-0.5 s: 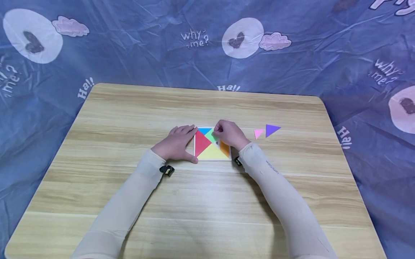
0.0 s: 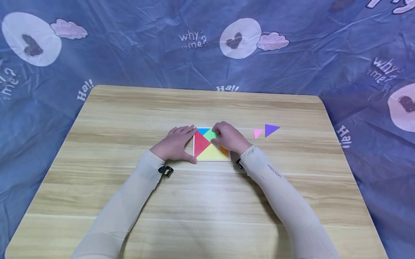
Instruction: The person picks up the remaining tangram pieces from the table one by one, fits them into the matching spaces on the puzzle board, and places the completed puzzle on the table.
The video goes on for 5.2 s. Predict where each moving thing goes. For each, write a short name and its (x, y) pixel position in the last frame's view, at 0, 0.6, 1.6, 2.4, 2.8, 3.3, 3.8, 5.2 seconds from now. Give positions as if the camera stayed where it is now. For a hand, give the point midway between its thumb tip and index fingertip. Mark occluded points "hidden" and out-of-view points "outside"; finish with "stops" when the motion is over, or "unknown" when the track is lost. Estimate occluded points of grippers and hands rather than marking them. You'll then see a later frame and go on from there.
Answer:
small pink triangle tangram piece: (257, 132) (258, 134) (251, 138) (249, 140) (250, 140) (251, 141) (249, 142) (244, 140)
right hand: (216, 138) (257, 133) (258, 140) (256, 144) (253, 142) (255, 141) (255, 142) (251, 138)

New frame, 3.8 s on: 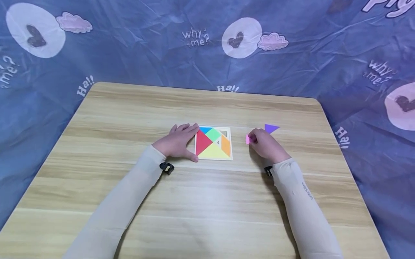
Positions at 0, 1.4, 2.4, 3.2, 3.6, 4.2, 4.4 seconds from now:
small pink triangle tangram piece: (249, 140) (244, 137) (226, 142) (223, 142) (222, 141) stops
right hand: (255, 140) (251, 136) (233, 141) (230, 141) (228, 140) stops

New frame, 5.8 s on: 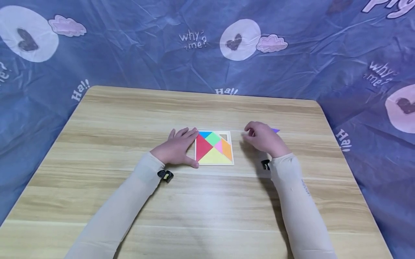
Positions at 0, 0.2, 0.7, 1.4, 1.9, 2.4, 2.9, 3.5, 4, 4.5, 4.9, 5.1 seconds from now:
purple triangle tangram piece: (275, 131) (271, 133) (261, 136) (257, 135) (258, 135) (256, 136) (251, 137) (251, 139) (251, 140) (251, 140) stops
right hand: (249, 134) (262, 132) (266, 134) (261, 135) (262, 135) (261, 135) (256, 138) stops

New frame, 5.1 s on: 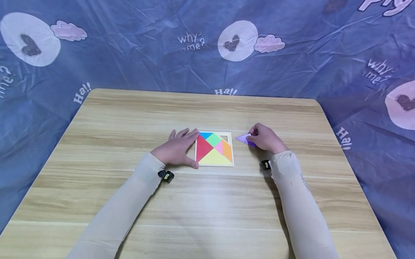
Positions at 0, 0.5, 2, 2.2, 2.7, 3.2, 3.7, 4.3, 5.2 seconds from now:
purple triangle tangram piece: (246, 139) (246, 137) (240, 127) (237, 126) (229, 130) (228, 132) (226, 135) stops
right hand: (254, 136) (254, 134) (249, 125) (247, 125) (240, 129) (238, 131) (236, 133) (233, 133) (233, 135)

